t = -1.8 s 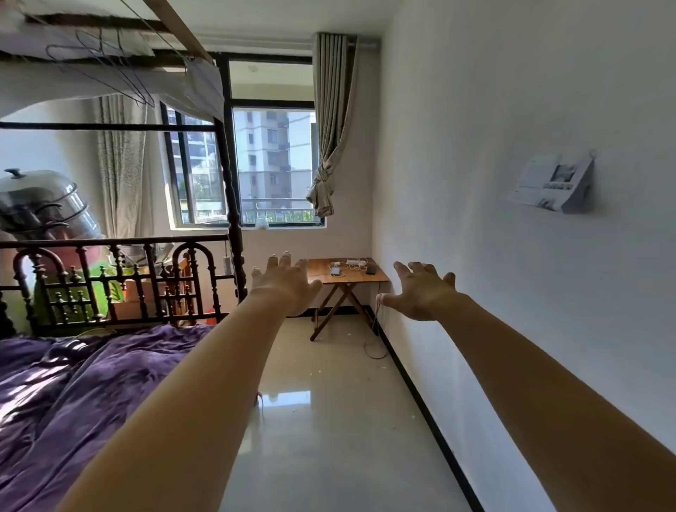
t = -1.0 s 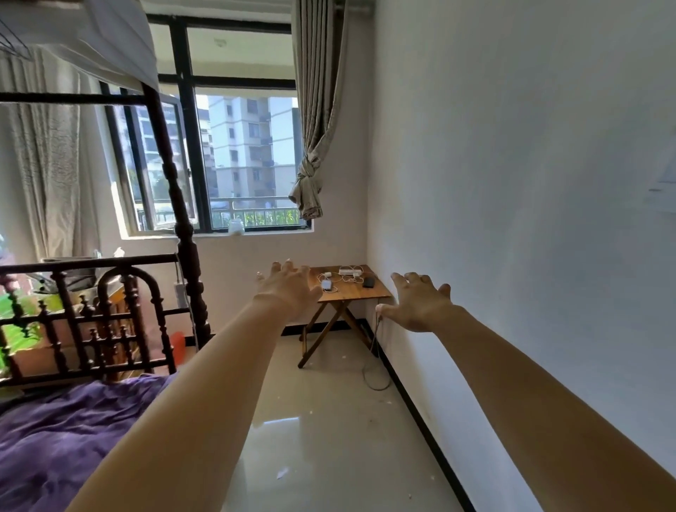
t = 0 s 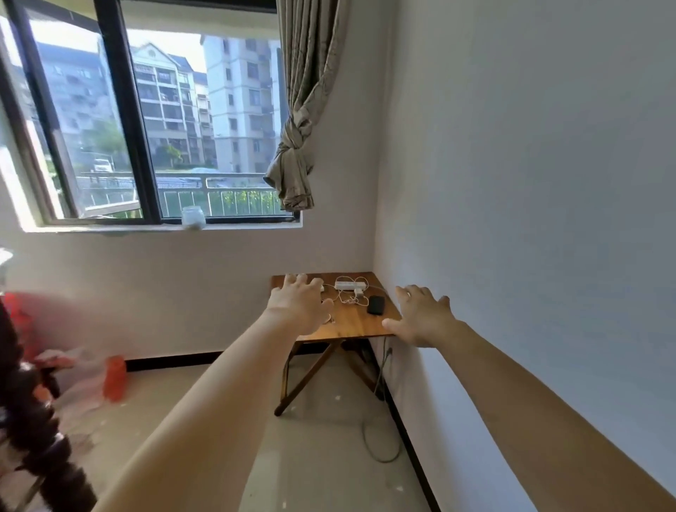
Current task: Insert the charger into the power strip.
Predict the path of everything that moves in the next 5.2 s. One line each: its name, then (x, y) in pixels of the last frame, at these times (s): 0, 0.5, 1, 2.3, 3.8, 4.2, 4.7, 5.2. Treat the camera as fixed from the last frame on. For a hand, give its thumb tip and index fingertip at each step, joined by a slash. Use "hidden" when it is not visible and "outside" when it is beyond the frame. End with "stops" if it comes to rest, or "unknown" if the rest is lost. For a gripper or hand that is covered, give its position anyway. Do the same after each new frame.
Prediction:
left hand: (329, 298)/(320, 280) (331, 249)/(326, 242) (342, 242)/(338, 238) (345, 286)/(346, 280) (353, 288)/(348, 280) stops
right hand: (385, 317)/(395, 281) (362, 260)/(370, 246) (366, 251)/(372, 241) (358, 288)/(360, 290) (358, 278)/(358, 277) (358, 278)/(355, 276) stops

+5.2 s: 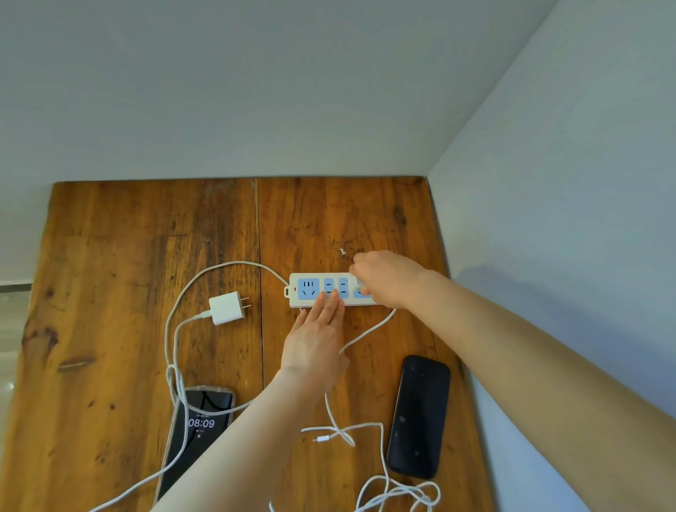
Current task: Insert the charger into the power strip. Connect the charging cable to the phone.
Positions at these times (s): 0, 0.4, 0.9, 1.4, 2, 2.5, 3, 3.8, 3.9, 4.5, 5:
black phone: (418, 415) (418, 415) (418, 415) (418, 415) (418, 415) (418, 415) (418, 415) (424, 413) (429, 422) (475, 504) outside
white charging cable: (370, 425) (370, 425) (370, 425) outside outside outside outside outside outside hidden hidden
left hand: (348, 343)/(340, 289) (345, 352)/(341, 292) (368, 462)/(394, 413) outside/(367, 487) outside (286, 476)/(278, 478) (337, 482)/(336, 477) (431, 448)/(398, 416) (427, 445)/(409, 430) outside/(455, 507) outside
right hand: (364, 283)/(356, 274) (364, 292)/(352, 270) (439, 425)/(436, 408) outside (354, 481)/(362, 451) outside outside outside outside outside outside

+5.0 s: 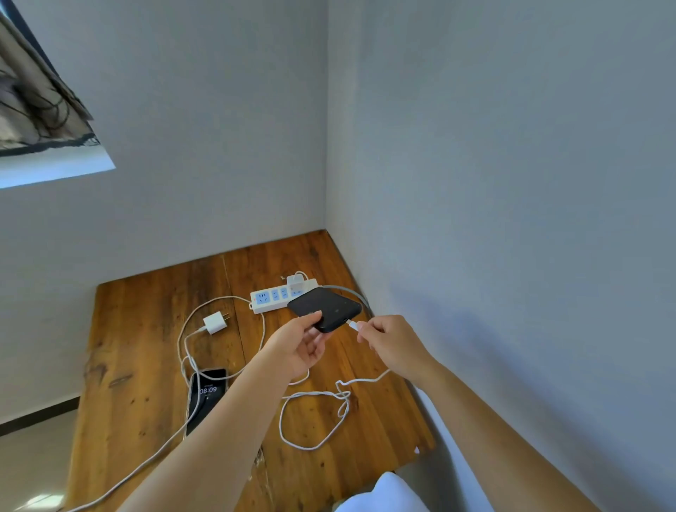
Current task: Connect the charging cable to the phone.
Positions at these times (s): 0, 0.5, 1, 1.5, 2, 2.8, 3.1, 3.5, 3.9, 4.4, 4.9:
left hand: (325, 316)/(326, 321) (324, 321)/(321, 324) (324, 325)/(318, 327) (324, 317)/(315, 320) (318, 312)/(317, 308) (318, 315)/(317, 314) (317, 312)/(316, 311) (318, 312)/(318, 311) (319, 312)/(318, 310) (319, 316)/(319, 312) (316, 322)/(317, 320)
right hand: (359, 319)/(356, 341) (353, 322)/(352, 343) (350, 324)/(349, 343) (351, 322)/(349, 343) (344, 336)/(342, 354) (346, 342)/(342, 358) (345, 341)/(342, 357) (346, 339)/(343, 358) (346, 339)/(343, 356) (346, 343)/(343, 359) (344, 348)/(343, 364)

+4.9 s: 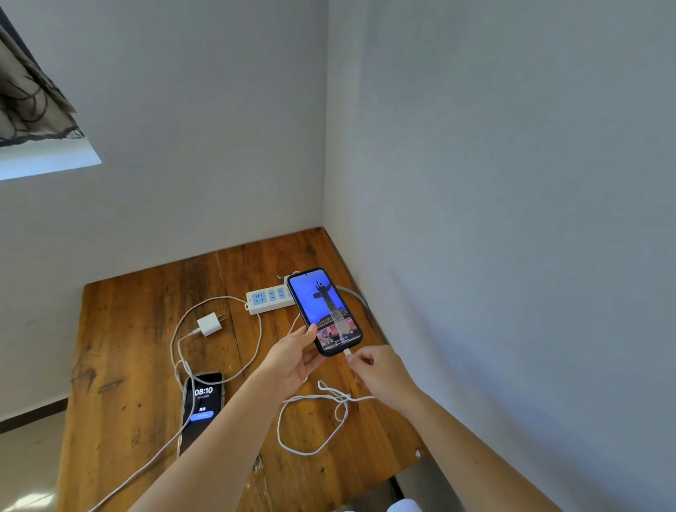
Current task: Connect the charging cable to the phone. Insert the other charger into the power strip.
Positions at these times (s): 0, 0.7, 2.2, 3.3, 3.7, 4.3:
white charger plug: (209, 324) (209, 324) (205, 325) (258, 281) stops
black phone: (324, 311) (330, 353) stops
white charging cable: (336, 397) (335, 415) (290, 399) stops
left hand: (317, 327)/(318, 324) (325, 366)/(323, 368) (187, 353)/(168, 340) (251, 319)/(248, 295) stops
right hand: (346, 354)/(346, 372) (351, 389)/(355, 402) (208, 332)/(199, 309) (250, 274)/(266, 279) (254, 276)/(267, 282) (246, 283)/(264, 282)

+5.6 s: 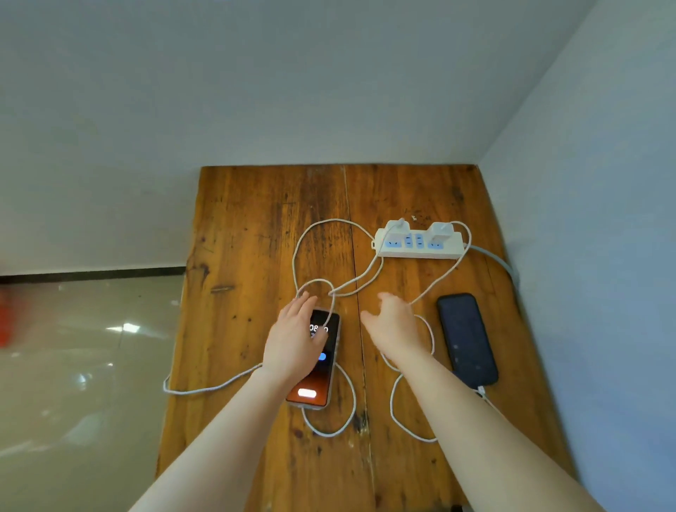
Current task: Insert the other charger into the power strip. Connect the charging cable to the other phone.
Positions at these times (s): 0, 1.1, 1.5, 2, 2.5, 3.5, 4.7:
phone in clear case: (317, 361) (317, 361) (317, 361) (317, 361) (321, 363) (332, 357) (334, 307)
white charging cable: (331, 292) (232, 406) (241, 420) (330, 445) (392, 456) (385, 380) (393, 479)
left hand: (323, 322)/(314, 291) (209, 394)/(208, 399) (180, 382)/(167, 379) (322, 423)/(331, 422) (313, 386)/(285, 366) (328, 363)/(315, 354) (305, 290)/(335, 297)
right hand: (362, 308)/(377, 292) (257, 405)/(254, 388) (297, 446)/(295, 453) (380, 413)/(368, 414) (385, 396)/(373, 416) (395, 421)/(396, 463) (372, 420)/(353, 454)

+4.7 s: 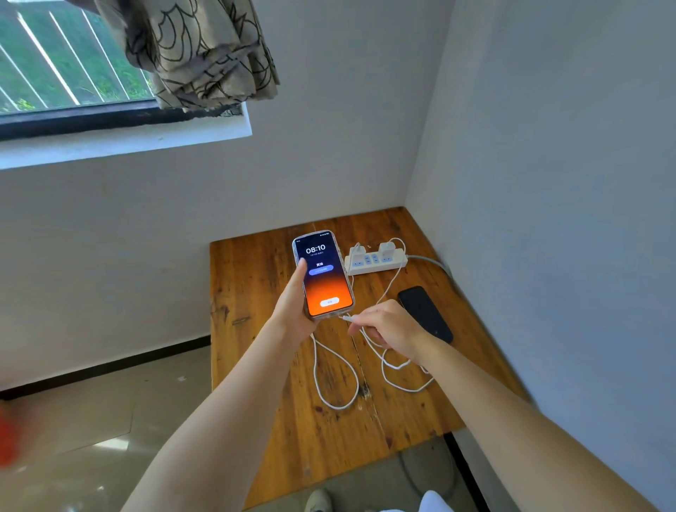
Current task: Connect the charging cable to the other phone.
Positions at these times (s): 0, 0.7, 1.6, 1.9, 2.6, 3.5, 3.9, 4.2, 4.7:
phone in clear case: (323, 274) (320, 272) (316, 281) (316, 287) stops
white charging cable: (371, 341) (355, 322) (348, 316) (345, 313) (346, 317) (343, 325) stops
left hand: (306, 261)/(322, 269) (304, 272)/(311, 275) (307, 280)/(308, 288) (309, 287)/(308, 294) (306, 285)/(307, 293) (327, 294)/(314, 289) (338, 306)/(319, 285) (309, 279)/(320, 285) (302, 283)/(318, 283)
right hand: (353, 313)/(348, 335) (348, 305)/(346, 324) (345, 310)/(350, 338) (342, 310)/(346, 335) (341, 314)/(347, 338) (335, 324)/(342, 345) stops

